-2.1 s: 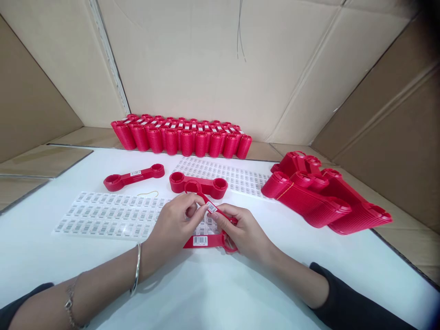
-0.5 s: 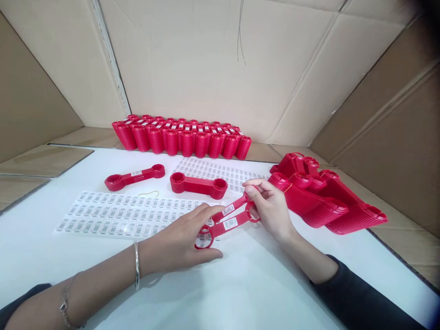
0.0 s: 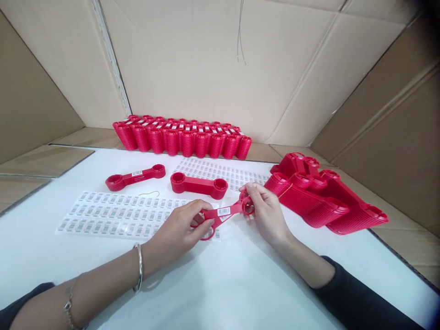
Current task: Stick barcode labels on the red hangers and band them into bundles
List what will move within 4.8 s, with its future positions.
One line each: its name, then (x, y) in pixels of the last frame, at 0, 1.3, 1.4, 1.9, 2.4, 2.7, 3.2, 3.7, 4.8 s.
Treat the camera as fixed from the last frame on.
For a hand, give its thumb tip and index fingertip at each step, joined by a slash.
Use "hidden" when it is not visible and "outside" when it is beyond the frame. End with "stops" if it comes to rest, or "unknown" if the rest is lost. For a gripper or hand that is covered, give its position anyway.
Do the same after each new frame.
red plastic hanger: (224, 216) (203, 199) (188, 186) (138, 176) hidden hidden hidden hidden hidden
red plastic hanger: (223, 212) (203, 197) (187, 183) (135, 172) (137, 174) (134, 175) (138, 173) (134, 173) (134, 173)
left hand: (213, 220)/(216, 219) (189, 203)/(187, 199) (171, 190)/(172, 187) (126, 180)/(121, 185) (123, 183)/(125, 186) (121, 183)/(126, 184) (122, 181)/(129, 178) (147, 178)/(152, 175) (184, 183)/(181, 181)
right hand: (248, 182)/(241, 194) (230, 191)/(226, 180) (212, 180)/(206, 175) (150, 164)/(152, 163) (147, 167)/(155, 170) (150, 176)/(148, 181) (151, 195)/(150, 196) (166, 175)/(159, 182) (216, 191)/(215, 173)

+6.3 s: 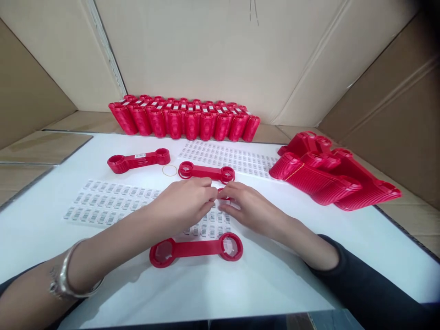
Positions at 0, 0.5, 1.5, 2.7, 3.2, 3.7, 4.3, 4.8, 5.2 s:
barcode label sheet: (151, 209) (153, 208) (134, 210) stops
small stack of red hangers: (197, 249) (197, 249) (195, 256) (197, 259) (198, 259) (198, 259) (196, 260) (194, 261) (196, 258)
red plastic hanger: (197, 247) (197, 247) (195, 253) (195, 255) (195, 255) (194, 255) (193, 256) (192, 256) (266, 212)
barcode label: hidden (211, 216) (188, 252) (191, 253) (193, 253) (193, 254) (190, 256) (192, 256) (265, 212)
left hand: (213, 201)/(205, 209) (204, 206)/(194, 219) (189, 263)/(192, 251) (187, 268)/(194, 262) (186, 266)/(198, 259) (186, 268)/(196, 266) (187, 269)/(192, 265) (188, 267)/(193, 248) (187, 266)/(188, 226)
right hand: (222, 205)/(216, 201) (219, 207)/(220, 212) (196, 243)/(210, 256) (204, 247)/(209, 257) (205, 247)/(212, 256) (206, 249)/(211, 259) (200, 249)/(206, 238) (204, 268)/(199, 254) (271, 220)/(270, 210)

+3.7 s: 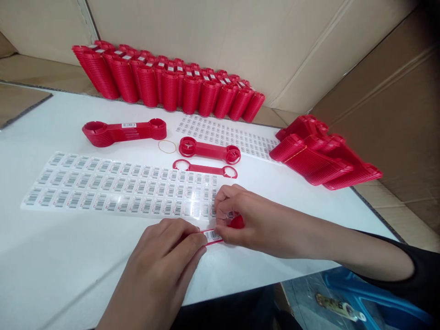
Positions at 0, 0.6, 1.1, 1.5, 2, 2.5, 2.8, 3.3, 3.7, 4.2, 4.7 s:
small stack of red hangers: (210, 240) (208, 241) (207, 244) (212, 242) (213, 237) (214, 239) (213, 238) (211, 241) (217, 247) stops
red plastic hanger: (211, 237) (211, 238) (211, 238) (286, 188) (289, 200) stops
barcode label: (213, 236) (210, 238) (214, 238) (286, 188) hidden hidden hidden (288, 199) stops
barcode label: hidden hidden hidden hidden hidden hidden (223, 192) (236, 238) (224, 241) (220, 244) (220, 244)
left hand: (198, 251)/(208, 247) (199, 251)/(204, 246) (201, 249)/(205, 229) (200, 249)/(201, 206) (199, 245)/(200, 230) (198, 242)/(199, 232) (199, 242)/(200, 233) (200, 253)/(203, 241) (211, 261)/(209, 250) (211, 258)/(210, 250) (209, 258)/(209, 246)
right hand: (220, 229)/(225, 239) (212, 229)/(218, 218) (220, 249)/(211, 235) (283, 197)/(278, 188) (237, 181)/(229, 173) (220, 178)/(215, 179) (234, 193)/(229, 193) (244, 231)/(242, 235) (229, 227)/(231, 237) (224, 229)/(225, 240) (223, 230)/(225, 240)

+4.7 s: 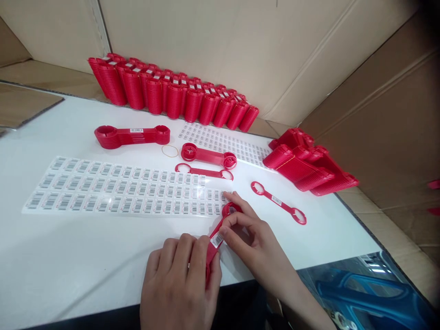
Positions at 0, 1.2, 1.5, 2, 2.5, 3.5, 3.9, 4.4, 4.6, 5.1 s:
barcode label sheet: (133, 190) (133, 190) (133, 190) (133, 190) (133, 190) (133, 190) (134, 190) (128, 192) (129, 195) (126, 197)
red plastic hanger: (216, 241) (216, 241) (216, 241) (221, 242) (278, 198) (277, 201) stops
barcode label: (217, 239) (217, 240) (217, 240) (223, 241) (278, 197) hidden hidden hidden (276, 201) (276, 201)
barcode label: hidden hidden hidden hidden hidden hidden hidden (220, 194) (231, 227) (222, 238)
left hand: (207, 252)/(208, 241) (207, 253)/(213, 241) (207, 255)/(212, 244) (210, 254)/(207, 237) (208, 252)/(208, 227) (208, 255)/(211, 238) (208, 256)/(206, 241) (211, 256)/(206, 241) (211, 253)/(206, 241) (210, 253)/(208, 247)
right hand: (220, 226)/(222, 236) (220, 229)/(220, 236) (224, 224)/(229, 211) (230, 247)/(216, 234) (281, 199)/(276, 196) (273, 197)/(269, 192) (210, 180)/(202, 176) (225, 196)/(222, 197) (238, 217)/(236, 224) (227, 227)/(227, 236)

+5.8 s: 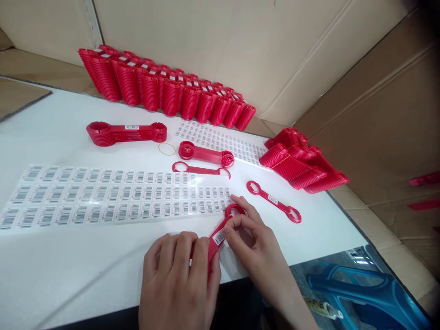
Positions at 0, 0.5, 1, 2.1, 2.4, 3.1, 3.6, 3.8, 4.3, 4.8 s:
red plastic hanger: (218, 239) (218, 239) (218, 240) (219, 239) (221, 242) (275, 198) (270, 197) (278, 203) stops
barcode label: (220, 236) (220, 237) (219, 237) (220, 237) (222, 241) (276, 198) (276, 199) stops
barcode label: hidden hidden hidden hidden hidden hidden hidden hidden (198, 188) (226, 236)
left hand: (208, 251)/(207, 246) (207, 253)/(209, 244) (208, 251)/(209, 244) (208, 252)/(209, 240) (209, 253)/(209, 235) (206, 254)/(210, 231) (207, 253)/(209, 237) (208, 254)/(208, 241) (207, 255)/(208, 242) (208, 252)/(205, 247)

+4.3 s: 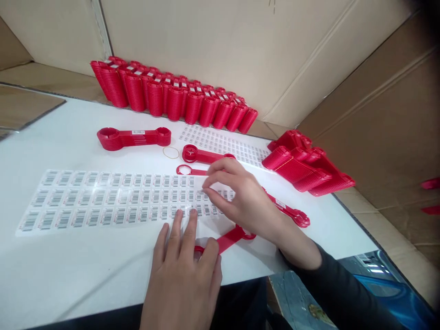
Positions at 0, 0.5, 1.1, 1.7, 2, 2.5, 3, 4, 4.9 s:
small stack of red hangers: (225, 241) (221, 245) (220, 245) (220, 246) (217, 246) (219, 246) (220, 241) (223, 241) (220, 238)
red plastic hanger: (225, 240) (222, 243) (222, 244) (222, 243) (220, 243) (222, 243) (254, 226) (285, 205) (286, 208)
barcode label: (203, 190) (230, 238) (224, 241) (224, 241) (222, 241) (224, 242) (251, 227) (288, 205) (286, 206)
left hand: (211, 257)/(212, 244) (212, 253)/(209, 248) (214, 254)/(210, 249) (213, 254)/(217, 237) (212, 256)/(222, 241) (215, 257)/(217, 241) (202, 270)/(196, 237) (201, 264)/(204, 243) (200, 264)/(202, 241)
right hand: (211, 190)/(206, 191) (235, 223)/(236, 235) (228, 226)/(230, 237) (227, 229)/(228, 238) (226, 232)/(227, 238) (227, 251)/(217, 235) (260, 230)/(249, 216) (282, 207)/(278, 200) (204, 186)/(195, 178)

